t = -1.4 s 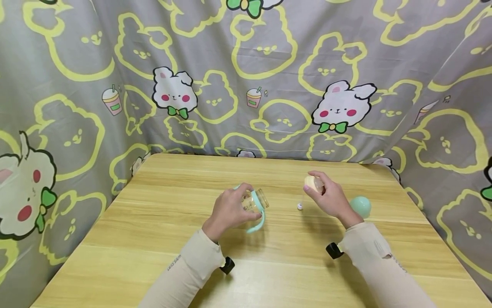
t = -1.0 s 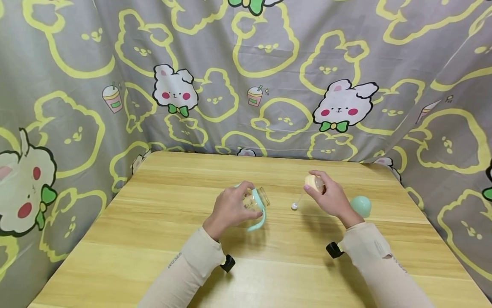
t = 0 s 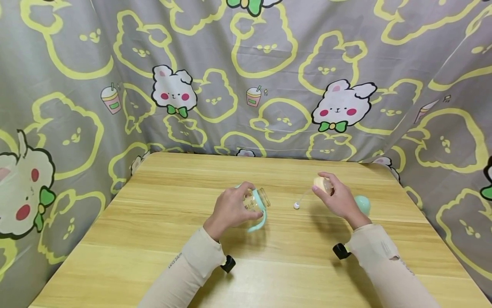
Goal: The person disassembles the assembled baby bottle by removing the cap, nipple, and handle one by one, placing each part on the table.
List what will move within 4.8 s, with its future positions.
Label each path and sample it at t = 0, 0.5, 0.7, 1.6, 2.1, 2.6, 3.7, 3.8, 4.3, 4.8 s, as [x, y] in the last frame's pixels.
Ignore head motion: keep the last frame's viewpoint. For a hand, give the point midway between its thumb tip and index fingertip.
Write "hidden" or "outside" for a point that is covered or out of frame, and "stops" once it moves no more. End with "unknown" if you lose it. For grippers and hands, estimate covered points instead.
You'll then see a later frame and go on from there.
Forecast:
cream nipple collar with weighted straw: [323, 186] [324, 187] [324, 188] [325, 192] [324, 194] [324, 196] stops
right hand: [318, 180] [319, 182] [319, 183] [320, 187] [319, 189] [321, 192] [321, 195] stops

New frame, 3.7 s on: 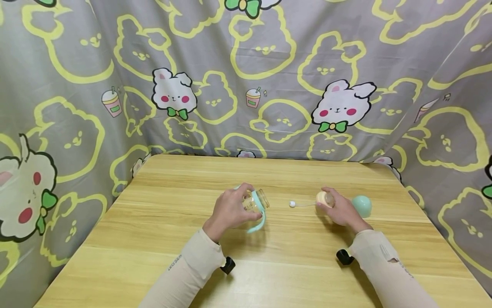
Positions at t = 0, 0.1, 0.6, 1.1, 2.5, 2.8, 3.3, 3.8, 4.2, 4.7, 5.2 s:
right hand: [321, 196] [321, 196] [321, 196] [322, 196] [324, 196] [325, 195] [326, 195] [328, 194] stops

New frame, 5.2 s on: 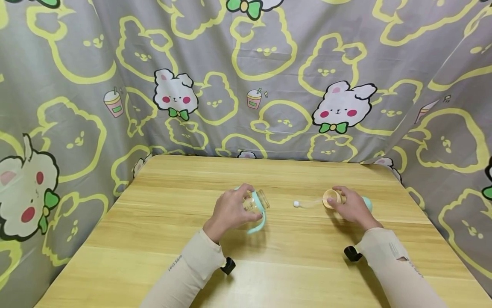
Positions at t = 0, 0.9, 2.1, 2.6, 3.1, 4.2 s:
right hand: [332, 193] [333, 193] [320, 188] [306, 197] [293, 206] [274, 212]

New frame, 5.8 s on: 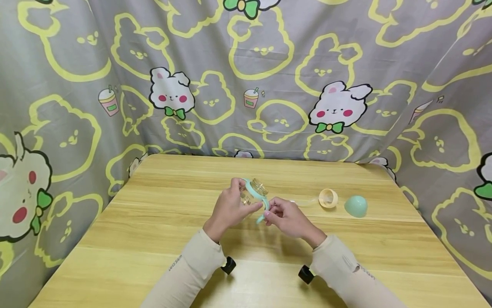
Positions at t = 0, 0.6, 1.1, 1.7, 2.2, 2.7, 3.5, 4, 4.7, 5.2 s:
right hand: [265, 215] [265, 213] [266, 212] [267, 211] [267, 211] [268, 210] [269, 209] stops

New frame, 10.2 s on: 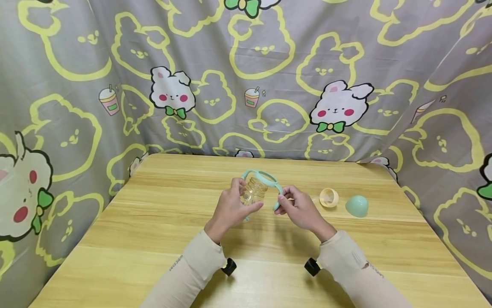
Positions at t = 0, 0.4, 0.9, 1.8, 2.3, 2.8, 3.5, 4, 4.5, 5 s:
mint green bottle handle ring: [265, 179] [268, 179] [272, 178] [274, 179] [275, 179] [276, 180] [277, 183] [276, 184] stops

